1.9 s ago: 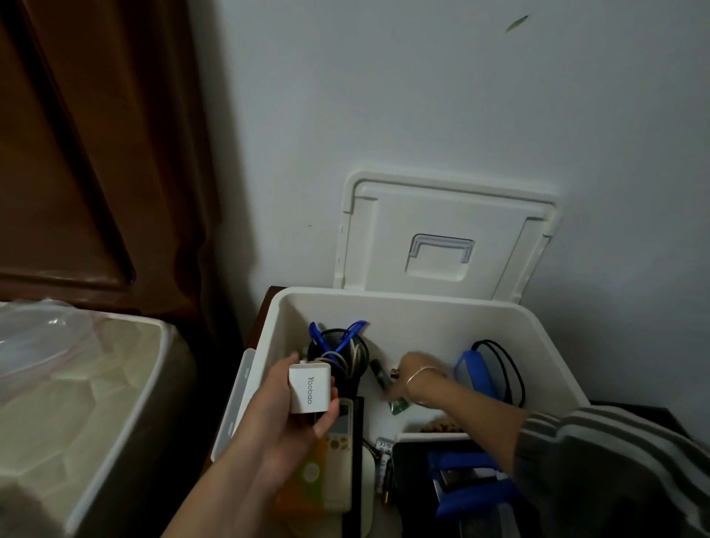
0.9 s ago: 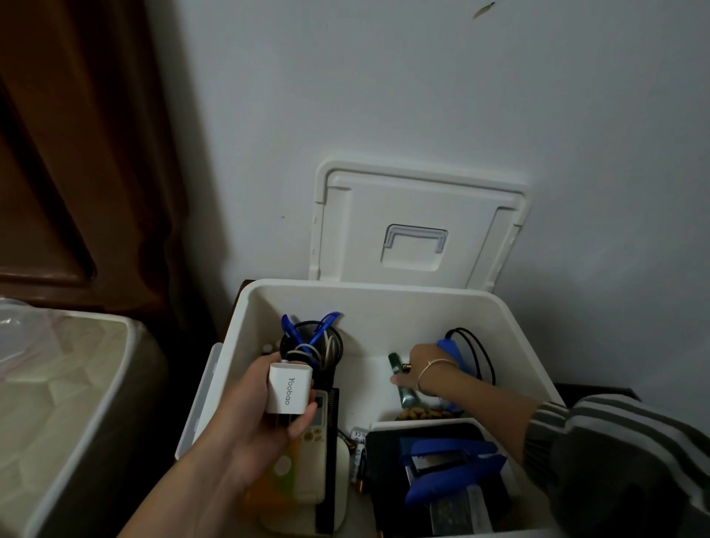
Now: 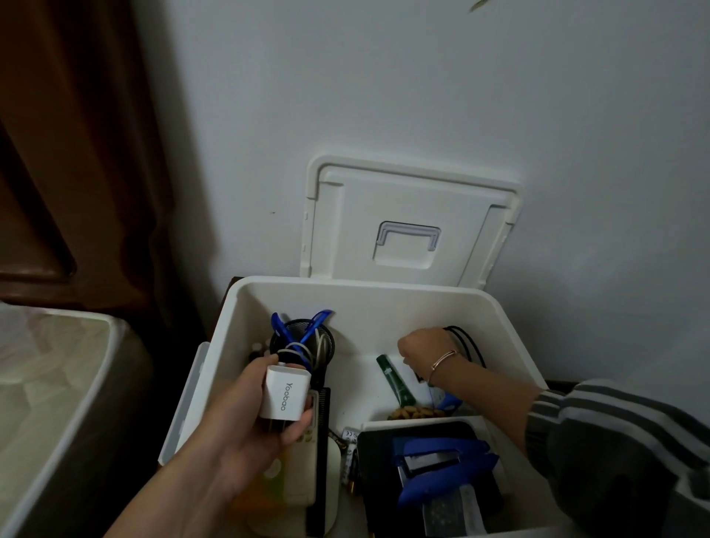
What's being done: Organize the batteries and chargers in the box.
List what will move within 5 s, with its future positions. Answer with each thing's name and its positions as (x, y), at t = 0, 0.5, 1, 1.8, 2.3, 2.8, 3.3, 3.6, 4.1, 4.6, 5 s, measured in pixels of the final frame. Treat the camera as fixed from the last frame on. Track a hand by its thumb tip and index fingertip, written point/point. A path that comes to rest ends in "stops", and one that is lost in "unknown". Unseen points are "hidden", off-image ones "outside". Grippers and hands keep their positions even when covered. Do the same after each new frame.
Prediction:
white Yoobao charger: (285, 393) (286, 395) (287, 396) (282, 395) (283, 396) (281, 395) (283, 396) (285, 398) (305, 398) (441, 328) (490, 312)
blue device with black cable: (449, 397) (451, 381) (454, 361) (427, 368) (427, 368) (427, 368) (427, 368) (427, 368) (458, 375) (443, 382) (443, 382)
white battery: (351, 435) (351, 435) (351, 435) (347, 434) (344, 434) (375, 394) (401, 360) (407, 366) (417, 371) stops
left hand: (287, 356)/(308, 367) (289, 357)/(311, 369) (287, 358)/(311, 371) (279, 357)/(305, 369) (280, 355)/(304, 368) (278, 356)/(302, 367) (283, 357)/(306, 371) (284, 359)/(306, 374) (306, 353)/(329, 378) (426, 301)/(458, 323) (444, 312)/(449, 323)
right hand: (409, 351)/(413, 351) (421, 359)/(414, 351) (430, 362)/(417, 354) (350, 450)/(357, 426) (344, 458)/(355, 427) (352, 418)/(362, 399) (397, 359)/(401, 354) (409, 362)/(413, 358) (441, 344)/(436, 330) (425, 352)/(440, 317) (466, 319)/(483, 300)

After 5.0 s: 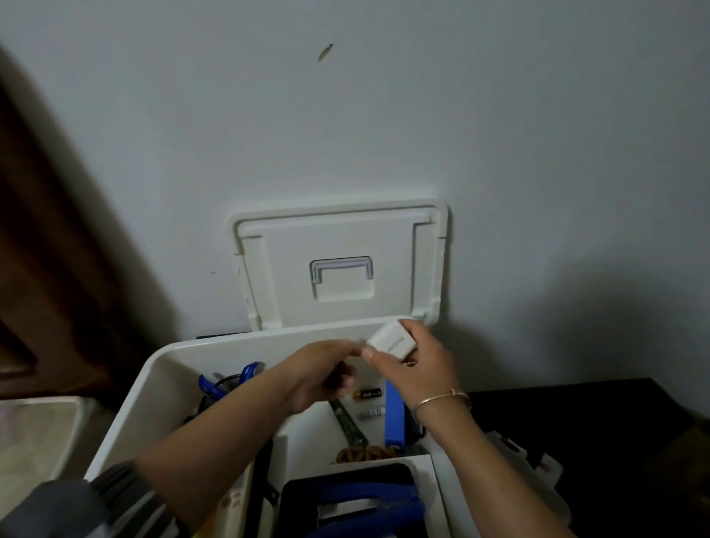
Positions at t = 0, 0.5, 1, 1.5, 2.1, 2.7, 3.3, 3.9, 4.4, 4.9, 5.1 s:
white Yoobao charger: (392, 342) (414, 330) (409, 331) (408, 331) (406, 332) (409, 330) (423, 324) (431, 323) (440, 321) stops
blue device with black cable: (395, 415) (395, 415) (395, 415) (395, 415) (395, 415) (400, 408) (398, 388) (398, 391) (408, 414) stops
black and gold battery: (334, 380) (348, 392) (361, 402) (372, 410) (374, 408) hidden hidden (364, 411) stops
left hand: (360, 346)/(370, 356) (378, 398)/(378, 386) (364, 389)/(370, 374) (364, 399)/(371, 381) (369, 411)/(374, 386) (398, 410)/(393, 413) (417, 433)/(412, 420) (429, 437)/(421, 424) (418, 389)/(416, 399) (427, 419)/(411, 397) (363, 404)/(357, 386)
right hand: (364, 354)/(385, 330) (386, 329)/(408, 316) (380, 334)/(405, 316) (378, 335)/(402, 318) (376, 337)/(400, 318) (379, 335)/(402, 316) (392, 326)/(415, 313) (400, 321)/(426, 309) (412, 316)/(438, 308) stops

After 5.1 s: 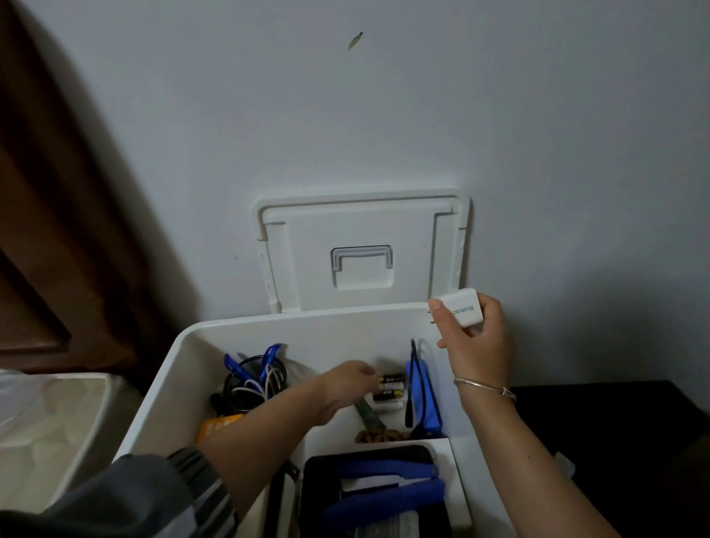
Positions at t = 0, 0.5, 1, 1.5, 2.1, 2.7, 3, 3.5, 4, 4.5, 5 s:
white Yoobao charger: (459, 308) (452, 308) (456, 307) (452, 308) (442, 311) (436, 314) stops
green tube: (369, 416) (369, 416) (368, 416) (374, 400) stops
black and gold battery: hidden hidden hidden hidden hidden hidden hidden (309, 473) (310, 463) (323, 438) (338, 414)
left hand: (382, 388)/(375, 372) (372, 379)/(383, 390) (360, 379)/(361, 379) (367, 392)/(371, 380) (359, 399)/(368, 387) (290, 471)/(300, 447) (301, 489)/(310, 453) (302, 445)/(310, 428) (309, 464)/(318, 423) (300, 438)/(313, 418) (322, 414)/(329, 405)
right hand: (431, 303)/(457, 297) (425, 304)/(452, 296) (429, 302)/(455, 295) (424, 303)/(450, 296) (413, 311)/(438, 302) (407, 315)/(433, 304) stops

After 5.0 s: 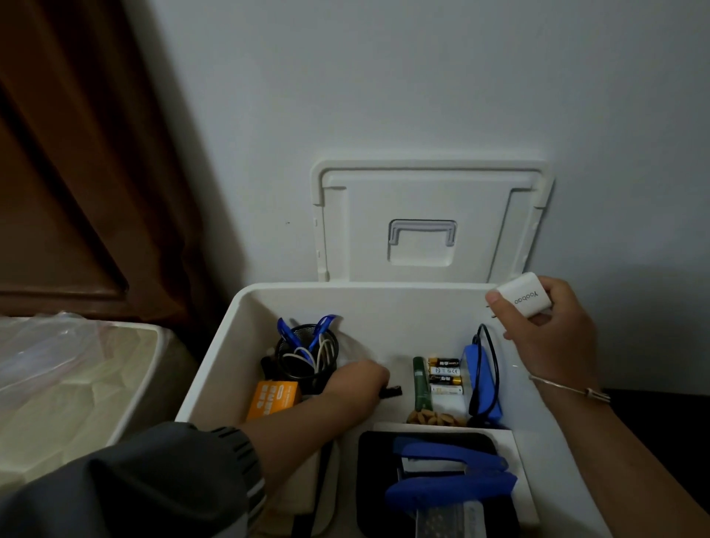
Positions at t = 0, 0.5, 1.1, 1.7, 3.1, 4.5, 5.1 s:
white Yoobao charger: (522, 296) (521, 297) (524, 297) (522, 296) (520, 297) (506, 304) (495, 306)
white battery: hidden hidden (460, 394) (460, 403) (449, 409) stops
black and gold battery: (389, 392) hidden hidden hidden hidden (444, 390) (444, 390)
left hand: (373, 390)/(380, 382) (440, 385)/(439, 378) (456, 395)/(461, 387) (446, 397)/(444, 398) (342, 412)/(343, 407) (346, 436)/(351, 442) (412, 431)/(389, 459)
right hand: (488, 295)/(518, 286) (487, 297)/(517, 287) (488, 295)/(520, 285) (488, 295)/(521, 283) (484, 299)/(515, 284) (473, 309)/(504, 290) (463, 314)/(492, 291)

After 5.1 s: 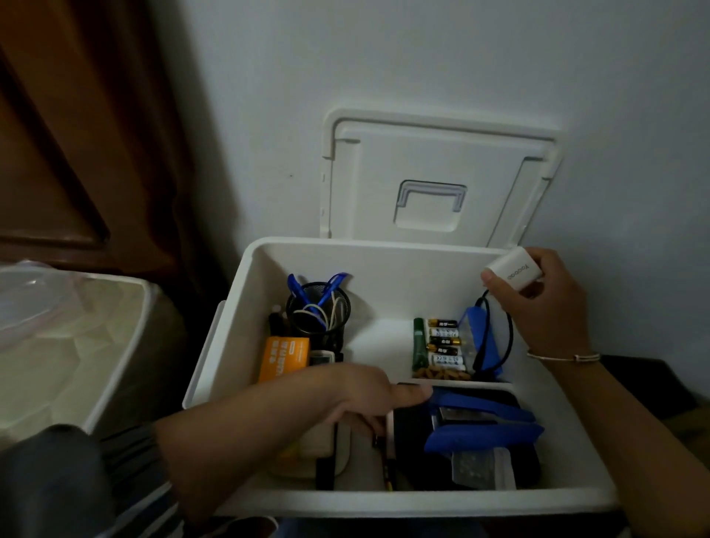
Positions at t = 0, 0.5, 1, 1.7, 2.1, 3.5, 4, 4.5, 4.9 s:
white Yoobao charger: (514, 271) (512, 269) (510, 268) (518, 266) (524, 264) (534, 263) stops
slim black and gold battery: (378, 439) (378, 439) (378, 439) (357, 430) (359, 405) hidden hidden (446, 339) (447, 349)
slim black and gold battery: (389, 475) (389, 475) (388, 475) (355, 452) hidden hidden hidden hidden (419, 332)
left hand: (432, 385)/(400, 410) (358, 440)/(380, 414) (338, 483)/(402, 478) (365, 465)/(375, 371) (375, 429)/(376, 359) (371, 360)/(389, 341) (427, 331)/(446, 326) (436, 335)/(451, 326) (422, 308)/(414, 311)
right hand: (483, 277)/(510, 256) (483, 274)/(512, 253) (482, 270)/(511, 250) (491, 269)/(517, 249) (497, 267)/(523, 250) (503, 264)/(533, 248) (501, 263)/(529, 244) stops

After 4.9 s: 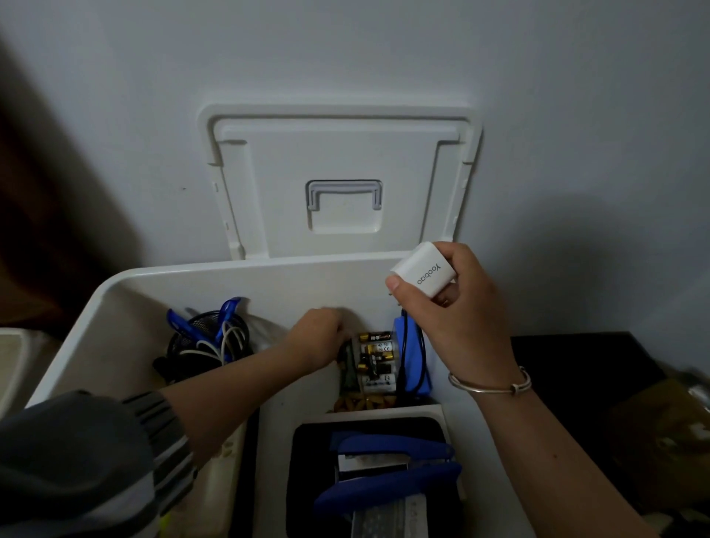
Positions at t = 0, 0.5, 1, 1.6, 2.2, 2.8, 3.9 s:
slim black and gold battery: (375, 367) (380, 380) (379, 379) (386, 380) (380, 381) stops
slim black and gold battery: (342, 353) (357, 336) (357, 336) (357, 336) hidden hidden hidden
left hand: (345, 324)/(338, 328) (368, 362)/(359, 357) (373, 375)/(375, 355) (383, 379)/(370, 365) (376, 345)/(390, 345) (368, 345)/(376, 334) (275, 317)/(296, 303)

